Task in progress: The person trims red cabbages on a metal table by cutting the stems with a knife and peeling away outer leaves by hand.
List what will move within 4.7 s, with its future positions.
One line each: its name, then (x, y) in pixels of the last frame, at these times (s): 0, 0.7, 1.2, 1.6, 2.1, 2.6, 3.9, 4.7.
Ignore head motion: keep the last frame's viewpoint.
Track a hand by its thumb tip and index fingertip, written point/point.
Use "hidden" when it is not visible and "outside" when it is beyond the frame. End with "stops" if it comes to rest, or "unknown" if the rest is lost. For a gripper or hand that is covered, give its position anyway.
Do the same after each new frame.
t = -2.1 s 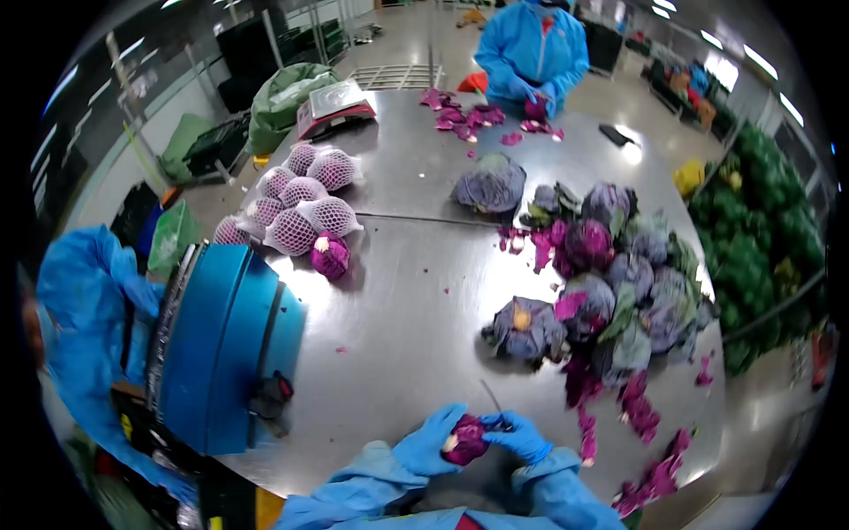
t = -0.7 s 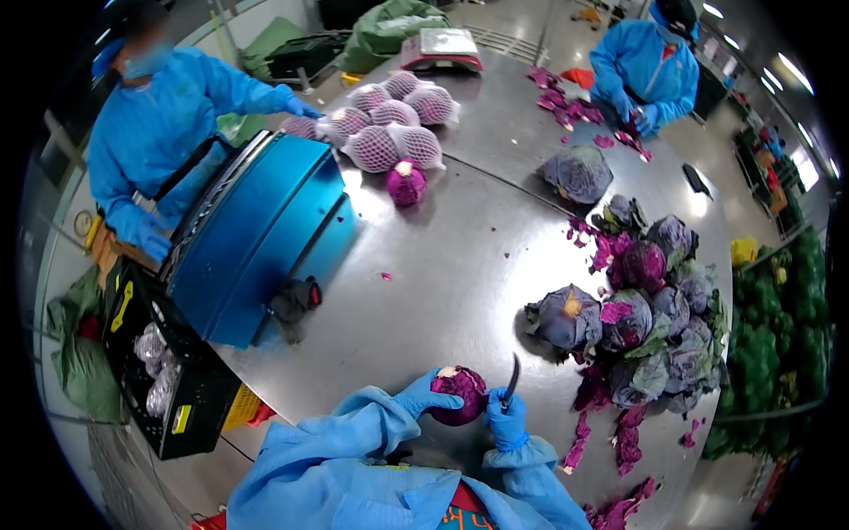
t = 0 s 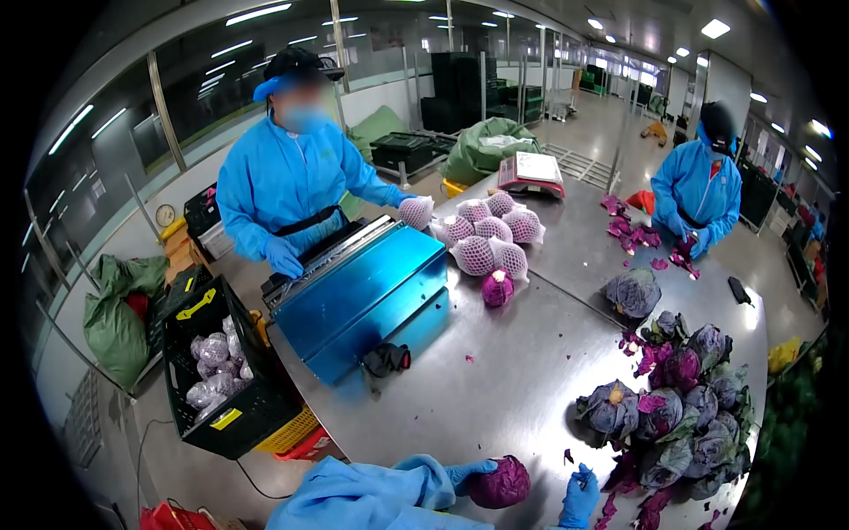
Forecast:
peeled red cabbage: (499, 482) (532, 471) (525, 483) (543, 486) (535, 491) (509, 509) (530, 494) (525, 488)
curved knife: (562, 465) (567, 483) (548, 476) (581, 502) (554, 487) hidden (604, 478) (584, 480)
left hand: (496, 463)/(506, 470) (525, 478)/(536, 450) (534, 489)/(529, 462) (540, 505)/(552, 464) (538, 506)/(553, 485) (507, 517)/(522, 504) (529, 489)/(543, 481) (525, 491)/(539, 474)
right hand: (577, 476)/(580, 468) (546, 481)/(561, 468) (548, 487)/(559, 478) (579, 495)/(580, 495) (540, 490)/(547, 476) (525, 506)/(528, 499) (569, 490)/(571, 486) (558, 492)/(554, 488)

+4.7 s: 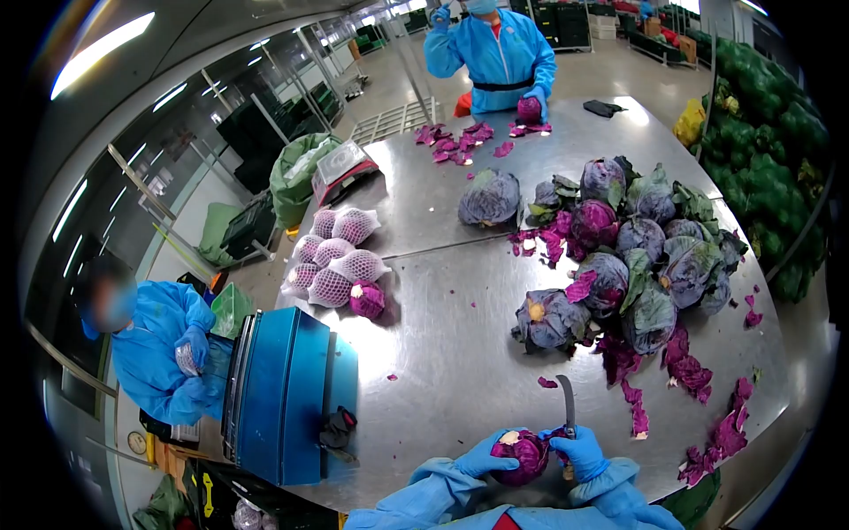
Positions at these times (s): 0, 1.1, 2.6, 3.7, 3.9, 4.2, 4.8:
peeled red cabbage: (519, 457) (513, 437) (491, 441) (508, 446) (510, 446) (519, 451) (511, 445)
curved knife: (569, 411) (690, 401) (548, 421) (546, 442) (560, 428) (581, 404) (538, 422)
purple leaf with white rib: (554, 436) (658, 431) stops
crinkled purple cabbage leaf: hidden hidden hidden hidden (520, 424) (542, 432) (531, 430)
left hand: (517, 463)/(524, 433) (527, 459)/(503, 416) (472, 445)/(493, 424) (505, 443)/(507, 428) (502, 441)/(509, 428) (507, 453)/(519, 431) (502, 455)/(506, 426)
right hand: (551, 441)/(546, 438) (667, 412)/(682, 395) (528, 448)/(536, 423) (532, 450)/(537, 434) (536, 446)/(539, 431) (560, 422)/(557, 426) (531, 448)/(537, 419)

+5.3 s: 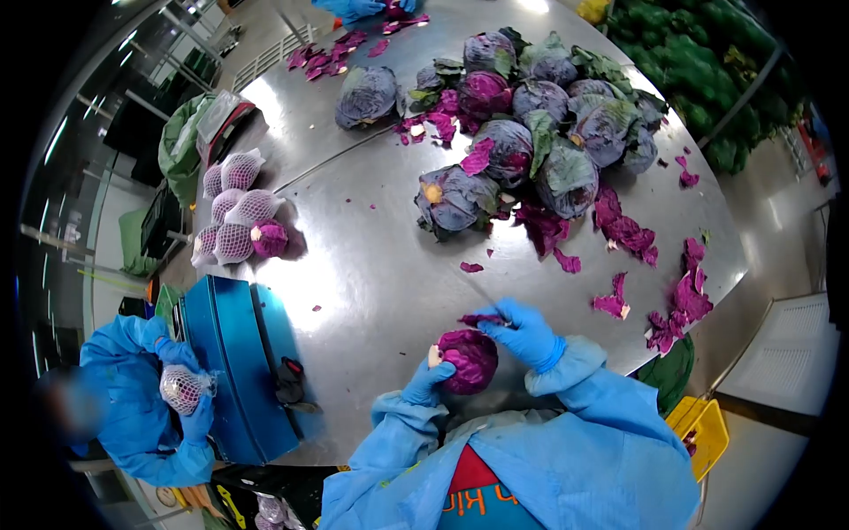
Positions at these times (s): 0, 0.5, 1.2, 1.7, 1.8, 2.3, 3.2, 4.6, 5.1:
peeled red cabbage: (464, 362) (406, 343) (464, 351) (474, 350) (476, 350) (480, 350) (444, 339) (467, 350) (478, 343)
curved knife: (494, 307) (560, 284) (512, 314) (479, 355) (481, 356) (491, 376) (520, 326) (525, 332) (488, 348)
crinkled purple cabbage leaf: (480, 319) (504, 259) stops
left hand: (456, 370)/(465, 337) (377, 349)/(429, 323) (482, 369)/(431, 330) (486, 366)/(447, 331) (488, 366)/(448, 332) (492, 368)/(454, 334) (437, 345)/(426, 319) (481, 363)/(444, 332) (494, 362)/(453, 323)
right hand: (485, 327)/(480, 310) (582, 295)/(574, 282) (508, 338)/(507, 327) (480, 371)/(477, 344) (480, 371)/(477, 344) (490, 376)/(485, 365) (489, 352)/(489, 341) (526, 351)/(517, 347) (502, 364)/(513, 364)

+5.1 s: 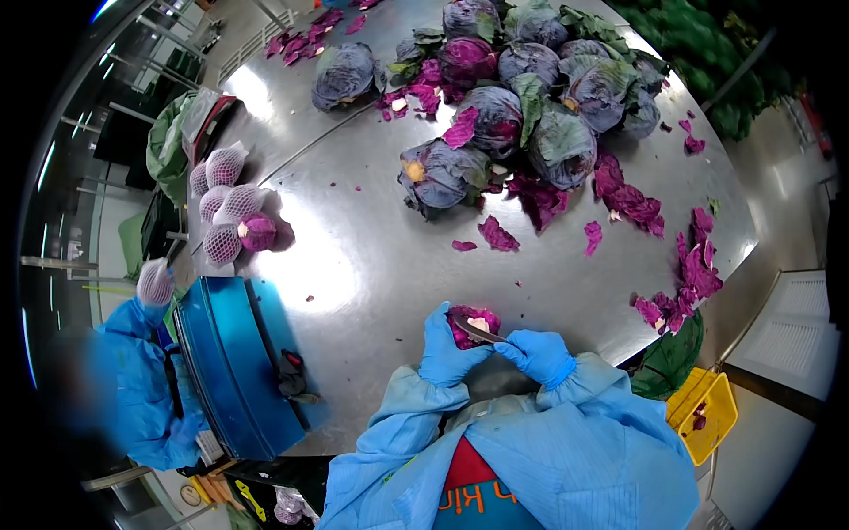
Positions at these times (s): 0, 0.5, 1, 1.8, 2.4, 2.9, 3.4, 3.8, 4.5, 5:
peeled red cabbage: (474, 329) (475, 319) (472, 326) (473, 324) (486, 324) (487, 329) (482, 338) (463, 343) (478, 342) (457, 353)
curved knife: (483, 334) (477, 297) (481, 327) (465, 308) (491, 299) (489, 300) (465, 302) (602, 256) (480, 311) (472, 318)
small purple and white leaf piece: hidden hidden hidden hidden hidden hidden (475, 308) (619, 256) stops
left hand: (490, 348)/(446, 307) (498, 340)/(463, 305) (489, 345)/(445, 305) (489, 336)/(460, 310) (502, 343)/(466, 294) (509, 346)/(477, 300) (503, 347)/(476, 310) (481, 359)/(445, 316) (497, 355)/(462, 309) (481, 373)/(436, 335)
right hand: (498, 351)/(511, 350) (499, 310)/(515, 312) (494, 339)/(509, 341) (483, 329)/(495, 327) (493, 324)/(489, 297) (495, 324)/(494, 310) (495, 330)/(497, 322) (593, 281)/(604, 254) (482, 332)/(484, 323) (538, 288)/(539, 279)

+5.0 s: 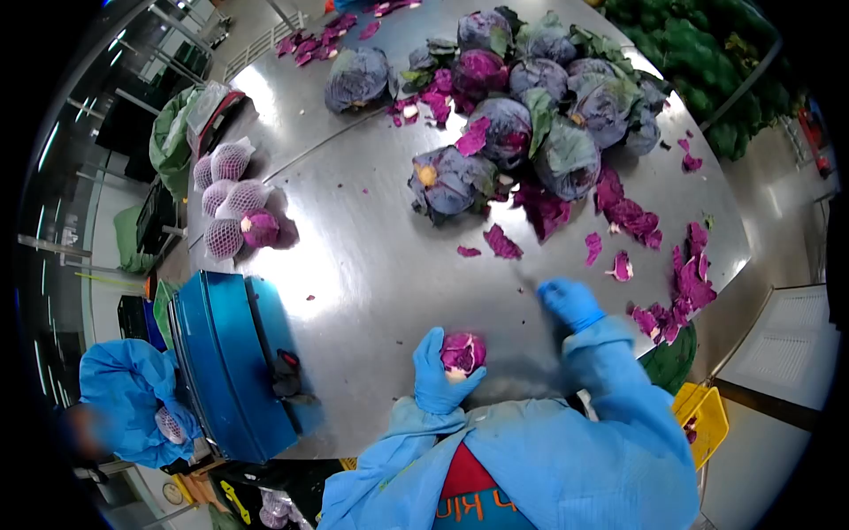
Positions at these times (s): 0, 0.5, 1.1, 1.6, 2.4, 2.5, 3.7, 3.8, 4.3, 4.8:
peeled red cabbage: (462, 355) (462, 344) (456, 332) (456, 333) (456, 331) (459, 332) (459, 346) (461, 342) (465, 346) (461, 349)
curved knife: (477, 321) (469, 328) (481, 314) (441, 321) (441, 318) (450, 324) (477, 298) (463, 301) stops
left hand: (484, 376)/(442, 336) (481, 369)/(448, 314) (466, 361)/(437, 302) (468, 339)/(465, 313) (473, 334)/(472, 316) (474, 334)/(467, 313) (470, 372)/(453, 312) (472, 367)/(452, 310) (479, 363)/(458, 312) (472, 365)/(449, 322)
right hand: (540, 294)/(541, 286) (483, 354)/(471, 325) (468, 344)/(477, 317) (467, 325)/(455, 307) (465, 321)/(453, 306) (469, 319)/(458, 307) (477, 327)/(479, 308) (466, 332)/(465, 319) (481, 312)/(477, 302) (468, 336)/(470, 320)

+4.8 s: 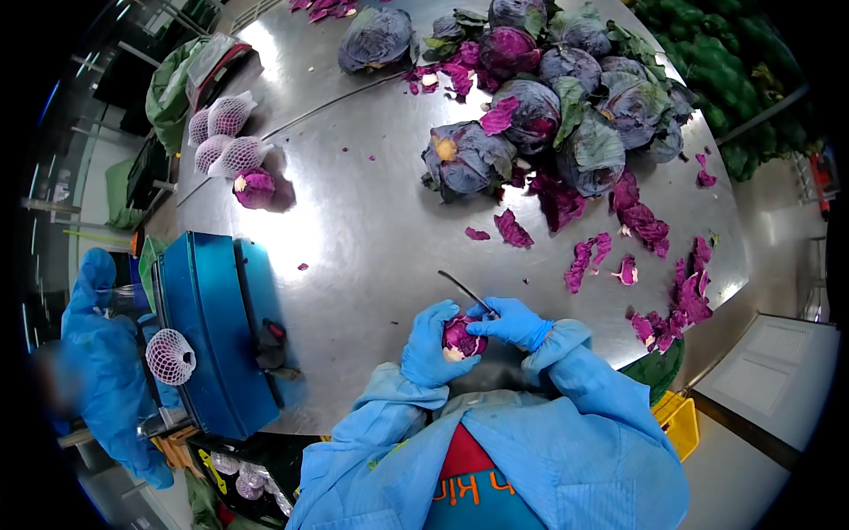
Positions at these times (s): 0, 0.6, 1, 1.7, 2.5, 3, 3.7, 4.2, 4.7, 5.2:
peeled red cabbage: (463, 338) (441, 343) (456, 344) (445, 340) (457, 340) (436, 322) (457, 323) (429, 335) (433, 347) (437, 348)
curved knife: (471, 294) (555, 237) (478, 303) (464, 323) (449, 344) (531, 293) (487, 320) (455, 311) stops
left hand: (473, 356)/(454, 310) (458, 366)/(431, 322) (468, 362)/(447, 317) (460, 367)/(430, 312) (463, 367)/(455, 310) (455, 345)/(414, 301) (474, 341)/(431, 306) (448, 357)/(406, 312) (449, 374)/(417, 317) (452, 376)/(429, 318)
right hand: (471, 325)/(473, 308) (547, 260)/(556, 247) (472, 328)/(472, 325) (475, 341)/(465, 313) (476, 360)/(471, 338) (521, 303)/(524, 290) (471, 356)/(470, 350) (451, 342)/(456, 311) (514, 274)/(524, 253) (458, 342)/(460, 342)

